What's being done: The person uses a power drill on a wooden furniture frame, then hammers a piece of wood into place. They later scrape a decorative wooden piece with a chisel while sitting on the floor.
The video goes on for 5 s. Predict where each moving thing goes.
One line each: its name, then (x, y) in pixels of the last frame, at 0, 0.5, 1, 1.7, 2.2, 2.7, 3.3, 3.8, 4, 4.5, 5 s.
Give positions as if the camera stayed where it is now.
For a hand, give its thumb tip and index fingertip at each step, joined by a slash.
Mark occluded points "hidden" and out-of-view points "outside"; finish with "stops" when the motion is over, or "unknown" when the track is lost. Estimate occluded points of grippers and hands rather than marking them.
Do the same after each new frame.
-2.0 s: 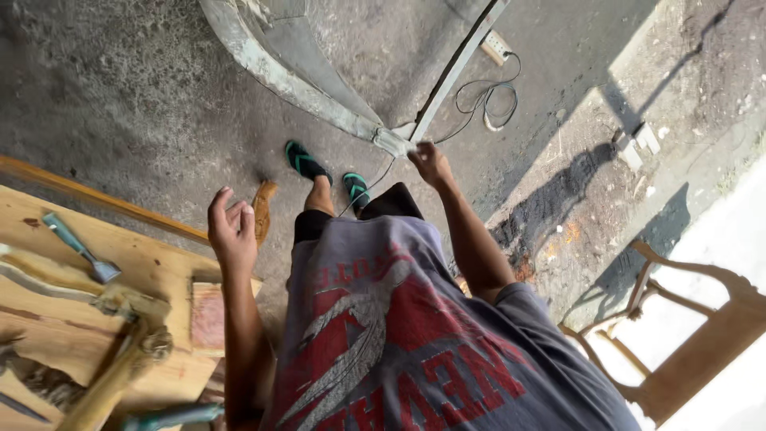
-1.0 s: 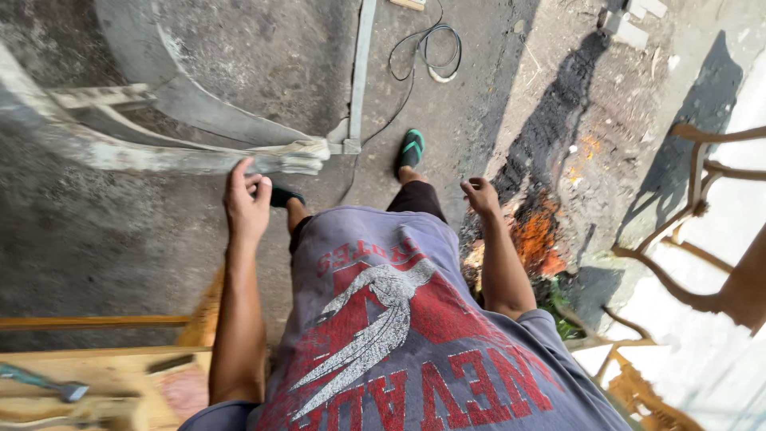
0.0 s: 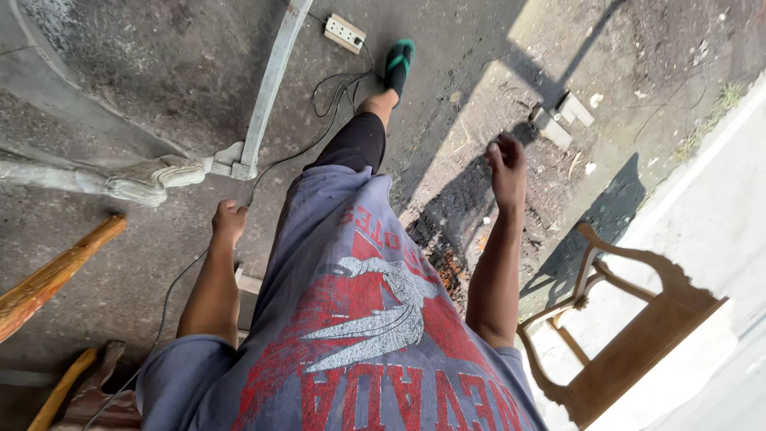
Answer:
left hand: (249, 204)/(233, 197) (321, 27)/(301, 17) (348, 134)/(333, 148) (436, 132)/(414, 150) (467, 176)/(451, 191) (433, 262)/(425, 267) (416, 301)/(413, 297) (381, 330)/(382, 321) (322, 348)/(324, 338) (128, 425)/(138, 410) outside
right hand: (490, 146)/(499, 137) outside outside outside outside (415, 32)/(417, 23) (364, 136)/(369, 123) (296, 210)/(301, 197) (251, 227)/(258, 213) (61, 267)/(65, 250) outside

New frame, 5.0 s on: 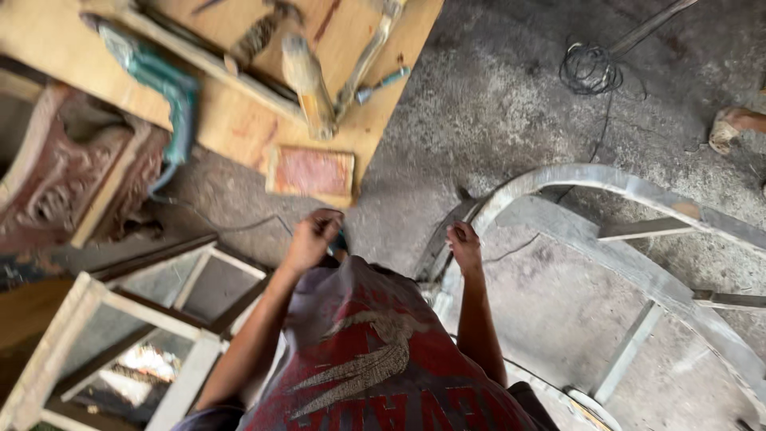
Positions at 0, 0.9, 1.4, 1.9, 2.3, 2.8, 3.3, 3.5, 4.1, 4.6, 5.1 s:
scalloped wooden palette with pink putty: hidden outside outside outside outside outside outside outside (515, 179) (451, 297) outside
metal putty knife with dark handle: hidden outside hidden hidden hidden hidden outside outside (474, 126) (404, 254) outside
left hand: (338, 221)/(339, 216) (464, 18)/(461, 17) outside outside outside outside outside (573, 7)/(554, 13) (493, 135)/(457, 138) (420, 257)/(402, 252) (389, 421)/(377, 425)
right hand: (450, 228)/(454, 222) outside outside outside outside outside outside outside (487, 141)/(480, 142) (427, 252)/(411, 256) (348, 422)/(342, 414)

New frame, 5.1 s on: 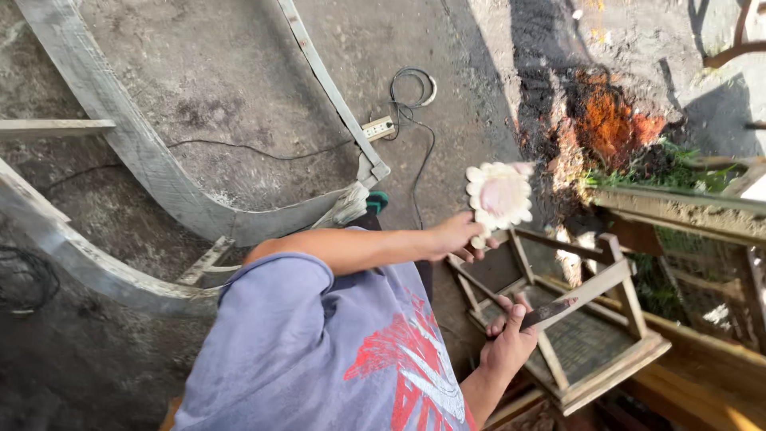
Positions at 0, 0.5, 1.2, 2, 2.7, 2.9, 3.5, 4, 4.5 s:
scalloped wooden palette with pink putty: (499, 198) (498, 72) outside outside outside outside outside outside outside
metal putty knife with dark handle: (545, 312) (644, 158) outside outside outside outside outside outside outside
left hand: (482, 231)/(492, 230) (490, 112)/(496, 105) (461, 51)/(456, 41) outside outside outside outside outside outside/(297, 4)
right hand: (522, 307)/(518, 299) (630, 157)/(618, 154) (671, 3)/(659, 6) outside outside outside outside outside outside

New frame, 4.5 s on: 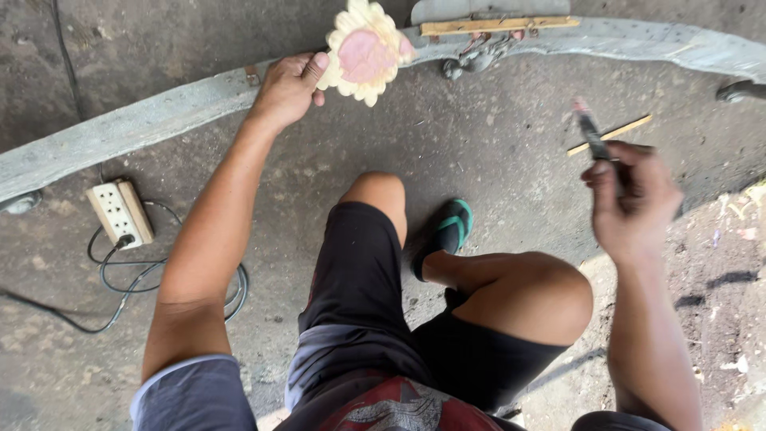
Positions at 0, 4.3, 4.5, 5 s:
scalloped wooden palette with pink putty: (364, 54) (346, 76) (334, 72) (329, 75)
metal putty knife with dark handle: (594, 138) (474, 90) (460, 86) (460, 80)
left hand: (325, 53)/(330, 72) (307, 32)/(293, 42) (301, 33)/(290, 48) (294, 35)/(279, 55)
right hand: (602, 160)/(608, 158) (477, 107)/(478, 98) (459, 104)/(463, 90) (453, 101)/(462, 83)

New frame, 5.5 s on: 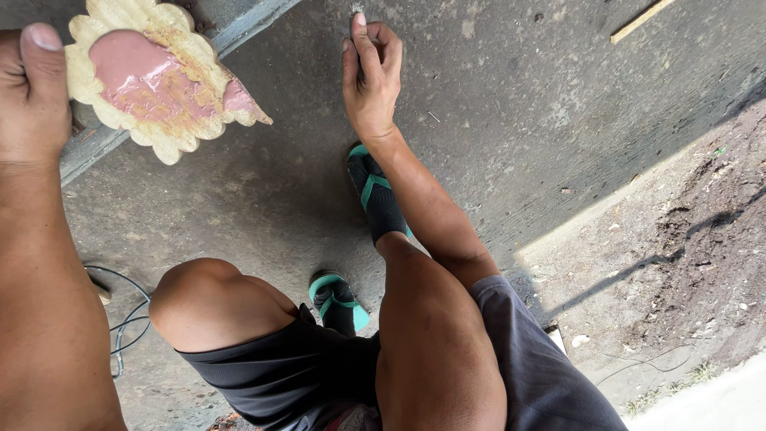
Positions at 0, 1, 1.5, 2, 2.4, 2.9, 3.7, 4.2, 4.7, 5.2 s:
scalloped wooden palette with pink putty: (156, 79) (160, 79) (164, 80) (160, 77) (164, 77) (159, 75) (174, 82) (175, 86) (182, 84) (187, 85)
metal putty knife with dark handle: (357, 10) (362, 29) (367, 35) (361, 35) (362, 34) (365, 35) (381, 40) hidden hidden hidden
left hand: (43, 56)/(69, 82) (42, 52)/(72, 78) (47, 46)/(72, 78) (47, 53)/(74, 68) (48, 45)/(76, 61) (47, 49)/(75, 71) (52, 59)/(62, 68) (46, 60)/(55, 69) (61, 71)/(57, 75) (61, 70)/(50, 73)
right hand: (347, 44)/(356, 19) (361, 69)/(365, 36) (362, 72)/(368, 39) (363, 73)/(369, 38) (363, 67)/(369, 31) (367, 74)/(372, 37) (390, 79)/(386, 41) (393, 67)/(381, 34) (410, 64)/(398, 29) (414, 63)/(400, 25)

